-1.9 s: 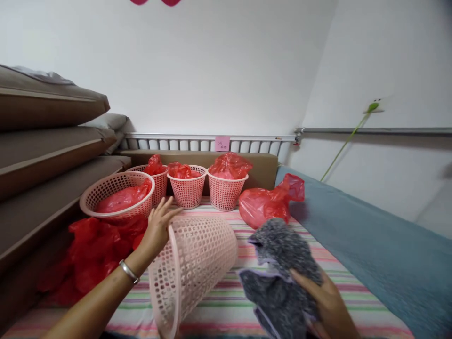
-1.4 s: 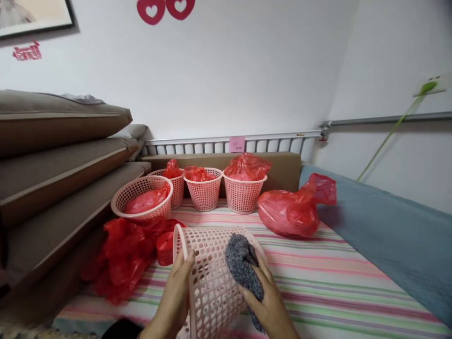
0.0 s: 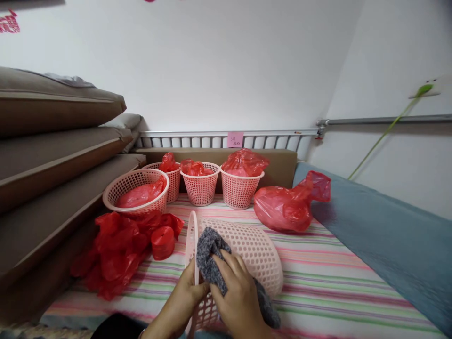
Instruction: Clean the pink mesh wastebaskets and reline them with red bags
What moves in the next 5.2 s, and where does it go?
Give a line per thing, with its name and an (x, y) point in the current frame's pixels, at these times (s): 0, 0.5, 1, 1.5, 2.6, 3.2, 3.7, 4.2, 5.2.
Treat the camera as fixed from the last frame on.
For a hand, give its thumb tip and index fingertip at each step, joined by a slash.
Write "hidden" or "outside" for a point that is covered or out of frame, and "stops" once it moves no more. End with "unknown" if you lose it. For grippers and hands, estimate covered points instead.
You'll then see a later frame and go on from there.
empty pink mesh wastebasket: (234, 266) (242, 268) (242, 271) (242, 262) (230, 248) (227, 252) (233, 257) (228, 256) (236, 263)
gray cleaning cloth: (220, 264) (230, 265) (229, 262) (224, 262) (216, 258) (211, 255) (211, 256) (210, 259) (214, 262)
left hand: (217, 279)/(215, 249) (218, 314)/(221, 280) (220, 273)/(218, 242) (213, 286)/(211, 252) (211, 286)/(214, 253) (200, 293)/(203, 264) (203, 283)/(209, 240) (197, 256)/(208, 252) (203, 287)/(202, 250)
right hand: (222, 283)/(212, 258) (221, 239)/(217, 223) (220, 257)/(218, 240) (218, 259)/(211, 242) (218, 266)/(209, 246) (202, 229)/(198, 221) (213, 267)/(204, 247) (202, 232)/(197, 226) (209, 242)/(203, 231)

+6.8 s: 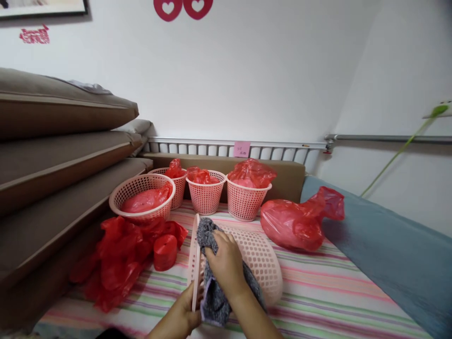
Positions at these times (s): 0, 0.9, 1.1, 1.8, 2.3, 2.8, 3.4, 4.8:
empty pink mesh wastebasket: (237, 266) (244, 280) (247, 284) (250, 281) (256, 287) (251, 283) (261, 293) (238, 275)
gray cleaning cloth: (218, 273) (223, 283) (223, 277) (227, 279) (228, 271) (233, 280) (233, 277) (226, 279)
left hand: (213, 309)/(215, 267) (217, 315)/(216, 264) (216, 297)/(218, 250) (222, 324)/(224, 276) (226, 298)/(228, 257) (216, 315)/(220, 276) (225, 297)/(227, 251) (214, 323)/(218, 284)
right hand: (212, 245)/(208, 234) (215, 244)/(211, 234) (222, 263)/(216, 247) (221, 244)/(215, 233) (230, 271)/(224, 252) (224, 239)/(223, 229) (228, 264)/(228, 248) (214, 245)/(212, 235)

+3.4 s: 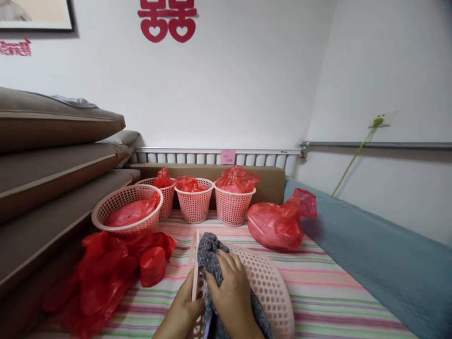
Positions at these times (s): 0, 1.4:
empty pink mesh wastebasket: (242, 292) (222, 279)
left hand: (208, 300)/(211, 256) (198, 329)/(204, 291)
right hand: (212, 268)/(213, 253) (200, 251)/(197, 242)

